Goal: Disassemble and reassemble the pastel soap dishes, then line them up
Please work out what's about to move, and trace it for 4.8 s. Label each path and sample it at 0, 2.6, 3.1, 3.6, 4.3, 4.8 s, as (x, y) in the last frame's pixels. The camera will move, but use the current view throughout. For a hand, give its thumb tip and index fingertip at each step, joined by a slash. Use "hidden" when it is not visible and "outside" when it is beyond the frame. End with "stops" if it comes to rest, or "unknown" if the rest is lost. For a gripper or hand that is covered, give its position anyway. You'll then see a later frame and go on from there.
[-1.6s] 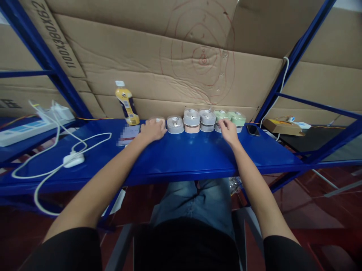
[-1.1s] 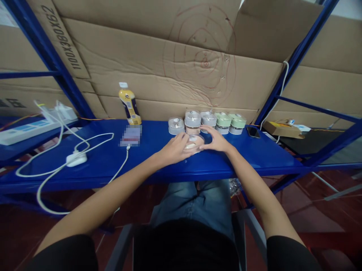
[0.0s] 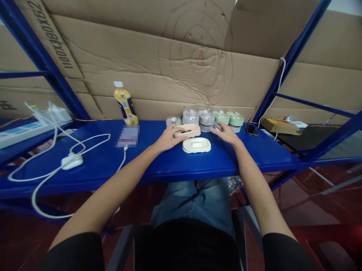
pink soap dish: (189, 131) (161, 115) (156, 116) stops
green soap dish: (236, 118) hidden (222, 119) (222, 119) (221, 117) (213, 108)
gray soap dish: (236, 129) hidden (219, 127) stops
left hand: (188, 137)/(186, 131) (157, 114)/(150, 110) (195, 133)/(196, 131) unknown

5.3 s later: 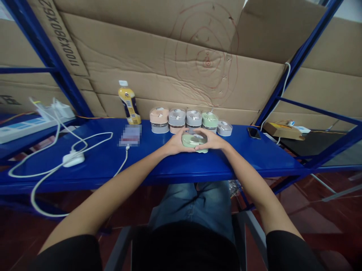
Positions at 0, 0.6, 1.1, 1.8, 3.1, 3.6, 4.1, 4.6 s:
green soap dish: (195, 140) (198, 143) (193, 140) (198, 142) (228, 111) (238, 120) (235, 126) (238, 129)
left hand: (194, 151)/(190, 130) (197, 151)/(197, 145) (193, 146)/(190, 130) (199, 155)/(193, 126) (191, 137)/(184, 120) (191, 140)/(188, 127) stops
right hand: (195, 150)/(190, 132) (207, 132)/(209, 124) (207, 139)/(206, 126) (195, 151)/(190, 134) (222, 120)/(234, 108) (232, 124)/(244, 120) (230, 132)/(241, 126) (222, 136)/(222, 124)

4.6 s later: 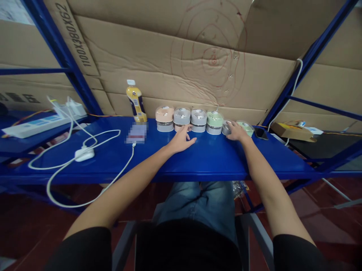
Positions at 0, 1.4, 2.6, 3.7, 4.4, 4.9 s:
gray soap dish: (227, 128) (203, 142) (203, 141) (207, 144) (230, 132) (229, 129)
left hand: (195, 139)/(193, 128) (202, 151)/(202, 145) (204, 155)/(202, 126) (202, 154)/(202, 134) (200, 149)/(198, 136) (199, 148)/(199, 139)
right hand: (227, 135)/(227, 124) (217, 141)/(218, 129) (203, 153)/(195, 134) (208, 156)/(205, 136) (231, 139)/(239, 133) (212, 125)/(220, 113)

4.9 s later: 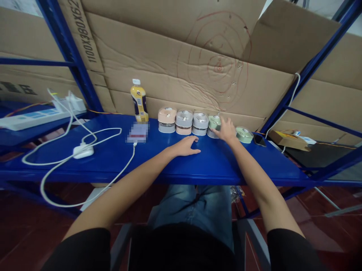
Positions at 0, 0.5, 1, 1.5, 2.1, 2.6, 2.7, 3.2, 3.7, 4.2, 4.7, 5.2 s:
green soap dish: (215, 122) (223, 114) (202, 147) (204, 146) (197, 136) (205, 142) (206, 143) (206, 146) (249, 120) (245, 127) stops
left hand: (200, 152)/(199, 142) (202, 148)/(200, 134) (199, 156)/(201, 133) (202, 156)/(203, 136) (194, 139)/(191, 136) (204, 153)/(200, 131) (205, 155)/(201, 130) (202, 157)/(201, 136) (201, 146)/(197, 132) stops
right hand: (213, 129)/(221, 118) (220, 121)/(229, 113) (207, 159)/(202, 139) (210, 138)/(210, 129) (217, 136)/(220, 131) (206, 150)/(204, 133) (203, 152)/(200, 135) (206, 160)/(202, 137) (241, 126)/(256, 119) (239, 131)/(256, 127) (238, 134)/(255, 125) (218, 139)/(214, 126)

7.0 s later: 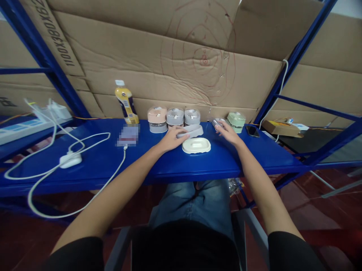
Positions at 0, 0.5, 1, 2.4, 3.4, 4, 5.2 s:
gray soap dish: (192, 131) (198, 139) (198, 141) (205, 124) stops
gray soap dish: (192, 117) (192, 117) (192, 117) (190, 115) (196, 141) (197, 135) (198, 140)
left hand: (189, 137)/(189, 134) (197, 152)/(192, 127) (196, 152)/(192, 130) (191, 142)/(189, 133) (195, 153)/(194, 132) (195, 144)/(195, 139) (196, 154)/(196, 130)
right hand: (214, 126)/(214, 122) (199, 148)/(196, 132) (200, 153)/(195, 134) (187, 121)/(196, 113) (196, 151)/(193, 132) (209, 129)/(212, 123) (197, 149)/(192, 134)

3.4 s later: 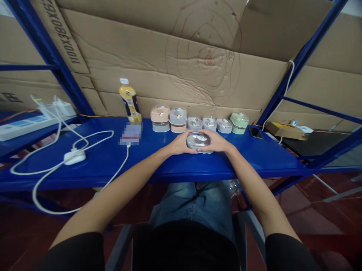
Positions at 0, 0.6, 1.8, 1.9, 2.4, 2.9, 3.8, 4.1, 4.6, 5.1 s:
gray soap dish: (199, 141) (200, 135) (201, 140) (201, 141) (200, 142) (199, 141) (220, 119) (224, 117) stops
left hand: (197, 153)/(196, 132) (197, 144)/(198, 139) (198, 154)/(199, 130) (198, 154)/(199, 131) (197, 153)/(196, 131) (195, 150)/(194, 132) (194, 142)/(191, 128) stops
right hand: (198, 151)/(196, 132) (211, 129)/(215, 124) (199, 149)/(195, 134) (199, 149)/(195, 134) (203, 154)/(198, 133) (202, 152)/(199, 132) (215, 127)/(225, 116) (219, 120)/(233, 114) (210, 121)/(213, 115) (192, 135)/(198, 129)

